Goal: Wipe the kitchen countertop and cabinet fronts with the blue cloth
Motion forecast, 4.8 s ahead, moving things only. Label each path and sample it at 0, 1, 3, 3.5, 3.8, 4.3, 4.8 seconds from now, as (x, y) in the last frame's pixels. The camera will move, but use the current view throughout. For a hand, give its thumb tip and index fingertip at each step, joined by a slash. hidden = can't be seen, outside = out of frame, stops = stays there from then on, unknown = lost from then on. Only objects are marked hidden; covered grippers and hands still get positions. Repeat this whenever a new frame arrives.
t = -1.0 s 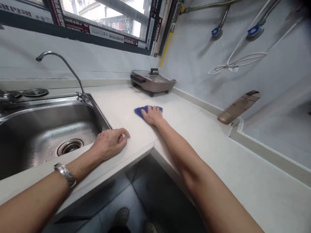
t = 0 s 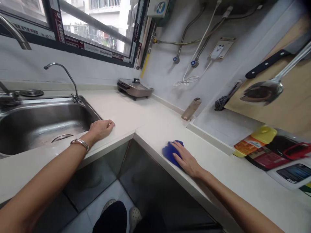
blue cloth: (173, 153) (140, 124) (193, 138) (172, 121) (177, 120) (164, 127) (200, 169)
right hand: (173, 153)/(169, 144) (138, 122)/(140, 119) (190, 136)/(194, 135) (170, 120)/(172, 118) (175, 118)/(178, 117) (161, 127)/(164, 122) (193, 169)/(195, 157)

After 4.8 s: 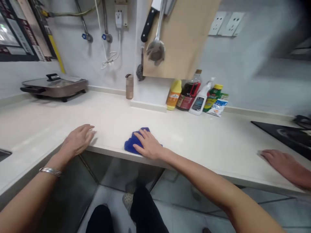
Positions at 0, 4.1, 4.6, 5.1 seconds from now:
blue cloth: (139, 142) (200, 150) (205, 134) (183, 117)
left hand: (92, 132)/(93, 128) (91, 131)/(87, 123) unknown
right hand: (132, 146)/(134, 134) (200, 153)/(193, 141) (198, 130)/(200, 126) (178, 115)/(181, 112)

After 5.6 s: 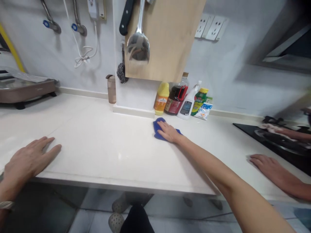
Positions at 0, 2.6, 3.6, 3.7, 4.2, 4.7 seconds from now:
blue cloth: (163, 129) (181, 133) (115, 143) (115, 143) (124, 145) (141, 131)
left hand: (58, 144)/(51, 139) (56, 144)/(52, 140) (76, 145)/(82, 138) (99, 138)/(102, 133) (127, 147)/(122, 135) (145, 135)/(141, 126)
right hand: (156, 131)/(156, 123) (176, 132)/(181, 127) (147, 136)/(144, 137) (148, 144)/(145, 147) (141, 149)/(140, 151) (138, 163)/(139, 165)

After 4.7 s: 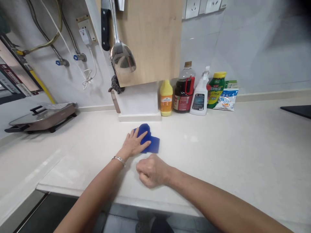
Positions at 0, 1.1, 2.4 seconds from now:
blue cloth: (145, 139) (108, 132) (142, 157)
left hand: (150, 142)/(146, 132) (111, 131)/(108, 128) outside
right hand: (142, 176)/(143, 178) (148, 169)/(149, 173) (137, 160)/(137, 146)

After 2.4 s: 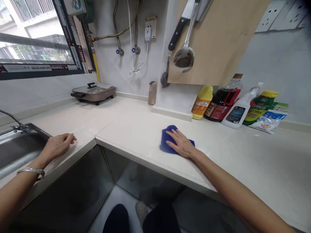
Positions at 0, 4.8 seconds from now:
blue cloth: (173, 140) (216, 155)
right hand: (167, 142)/(167, 132) (208, 153)/(210, 146)

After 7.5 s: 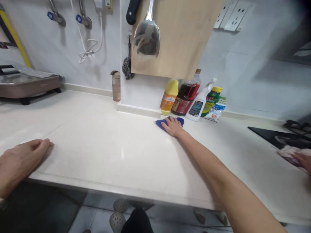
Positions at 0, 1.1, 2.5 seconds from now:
blue cloth: (170, 124) (202, 161) (113, 121)
right hand: (162, 123)/(165, 119) (194, 161)/(193, 149) (103, 123)/(110, 116)

